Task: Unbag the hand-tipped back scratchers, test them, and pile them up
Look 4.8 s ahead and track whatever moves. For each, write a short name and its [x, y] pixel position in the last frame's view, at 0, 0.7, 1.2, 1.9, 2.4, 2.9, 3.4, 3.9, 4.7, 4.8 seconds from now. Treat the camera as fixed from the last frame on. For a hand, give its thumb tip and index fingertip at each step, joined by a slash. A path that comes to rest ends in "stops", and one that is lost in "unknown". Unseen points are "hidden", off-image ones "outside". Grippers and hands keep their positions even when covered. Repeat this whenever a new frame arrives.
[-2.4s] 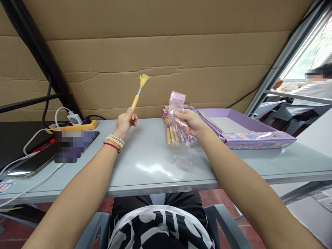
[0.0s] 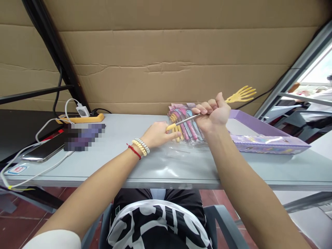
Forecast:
yellow hand-tipped back scratcher: [207, 111] [196, 100] [217, 98] [211, 101] [219, 98] [225, 101] [225, 107] [181, 119] [152, 114] [135, 115]
yellow scratcher handle: [170, 127] [167, 128] [171, 129] [170, 128] [171, 129] [163, 129] [148, 119] [138, 117] [142, 120] hidden
left hand: [183, 133]/[166, 136] [181, 136]/[169, 134] [187, 135]/[171, 138] [183, 137]/[176, 131] [187, 134]/[173, 136] [187, 136]/[163, 134] [165, 119]/[159, 128] [150, 124]/[148, 127] [147, 122]/[142, 128] [135, 120]/[131, 124]
right hand: [226, 83]/[214, 109] [167, 105]/[184, 114] [175, 106]/[194, 114] [175, 109]/[193, 116] [180, 102]/[198, 113] [211, 90]/[214, 108] [243, 86]/[224, 111] [243, 97]/[230, 107] unknown

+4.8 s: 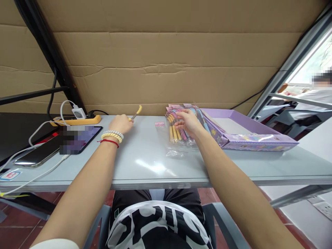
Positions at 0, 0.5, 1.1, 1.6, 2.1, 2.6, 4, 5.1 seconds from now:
yellow hand-tipped back scratcher: [134, 116] [122, 124] [124, 122] [122, 119] [114, 126] stops
clear plastic bag: [168, 142] [168, 142] [168, 142] [165, 145] [162, 153] [156, 162] [138, 163] [153, 144]
small pink paper label: [160, 124] [160, 124] [160, 124] [160, 123] [160, 126] [162, 130] [162, 129] [162, 139]
left hand: [134, 121]/[130, 125] [122, 129]/[114, 127] [123, 124]/[115, 121] [123, 124]/[118, 120] [158, 141]/[156, 127] [157, 149]/[164, 126] [162, 129]/[157, 121] [145, 114]/[142, 110]
right hand: [175, 113]/[181, 111] [172, 116]/[176, 112] [170, 124]/[171, 119] [162, 140]/[169, 135] [156, 148]/[160, 150] [166, 133]/[161, 126] [171, 125]/[165, 121] [162, 122]/[164, 131]

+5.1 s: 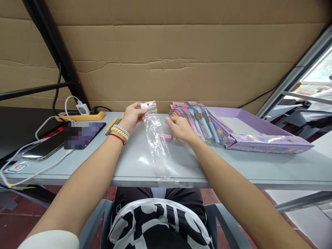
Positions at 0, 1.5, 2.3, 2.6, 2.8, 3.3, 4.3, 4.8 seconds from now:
pink hand-tipped back scratcher: hidden [190, 126] [188, 121] [183, 119] [177, 116] [159, 134] [146, 108] [147, 110]
pink scratcher handle: hidden hidden hidden hidden [183, 130] [157, 149] [160, 116] [161, 117]
clear plastic bag: hidden [189, 124] [188, 119] [182, 117] [176, 114] [158, 134] [139, 105] [140, 106]
small pink paper label: [165, 137] [165, 137] [166, 138] [164, 136] [158, 134] stops
small pink paper label: hidden hidden hidden hidden [165, 90] [161, 99] [113, 94] [115, 94]
left hand: [148, 111]/[146, 107] [154, 115]/[151, 113] [163, 134]/[166, 132] [164, 139]/[165, 139] [163, 121]/[160, 129] [168, 120]/[162, 126] [142, 98]/[140, 106] [137, 96]/[140, 102]
right hand: [165, 120]/[167, 129] [223, 101]/[225, 101] [188, 122]/[191, 126] unknown

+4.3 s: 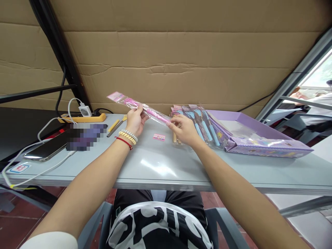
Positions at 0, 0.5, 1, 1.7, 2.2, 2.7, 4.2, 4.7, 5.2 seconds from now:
pink hand-tipped back scratcher: [148, 111] [149, 113] [192, 110] [154, 112] [168, 122] [180, 117] [204, 111] [212, 106] [223, 108]
pink scratcher handle: [161, 119] [163, 120] [207, 107] [164, 117] [150, 143] hidden [176, 130] stops
clear plastic bag: [141, 109] [142, 109] [142, 110] [164, 144] stops
small pink paper label: [116, 97] [118, 97] [117, 106] [135, 115] [150, 122] stops
left hand: [144, 101]/[142, 109] [139, 99]/[142, 105] [126, 108]/[129, 108] [155, 107]/[157, 113] [175, 121]/[171, 128] [179, 122]/[173, 129] [193, 143]/[176, 137] [193, 142]/[175, 136] [188, 139]/[179, 140]
right hand: [167, 124]/[168, 125] [169, 125]/[170, 126] [222, 98]/[215, 108] [172, 123]/[176, 124] [172, 120]/[170, 123] [182, 107]/[180, 115] [185, 109]/[196, 122] [199, 98]/[199, 119] [182, 115]/[200, 125]

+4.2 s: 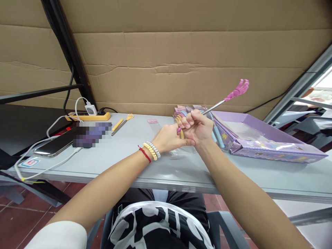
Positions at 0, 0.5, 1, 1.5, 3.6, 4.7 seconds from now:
pink hand-tipped back scratcher: [207, 111] [218, 106] [230, 109] [251, 106] [127, 116] [126, 118]
left hand: [196, 144]/[179, 137] [196, 142]/[178, 136] [191, 140]/[182, 140] [188, 136]/[166, 134] [124, 121]/[119, 121] [126, 119]/[120, 119]
right hand: [189, 110]/[199, 122] [203, 98]/[202, 120] [185, 115]/[203, 125] [229, 102]/[243, 118] [182, 116]/[184, 119] [176, 124]/[178, 125]

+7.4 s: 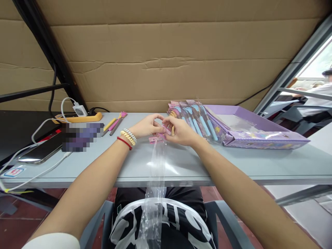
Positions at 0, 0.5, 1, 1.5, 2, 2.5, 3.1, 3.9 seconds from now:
clear plastic bag: [156, 183] [143, 179] [136, 174] [139, 172] [137, 150] [138, 153] [155, 141] [149, 106]
small pink paper label: [164, 129] [167, 129] [165, 130] [168, 127] [173, 120] [159, 136] stops
left hand: [168, 131]/[167, 124] [165, 129]/[164, 119] [166, 123]/[165, 115] [171, 128]/[170, 115] [150, 121]/[148, 115] [156, 116]/[151, 112] [142, 106]/[141, 111] [115, 88]/[121, 97]
right hand: [164, 135]/[163, 126] [175, 127]/[171, 129] [169, 126]/[169, 126] [167, 126]/[172, 128] [173, 117]/[176, 120] [166, 120]/[166, 128] [159, 126]/[161, 119] [165, 124]/[169, 128]

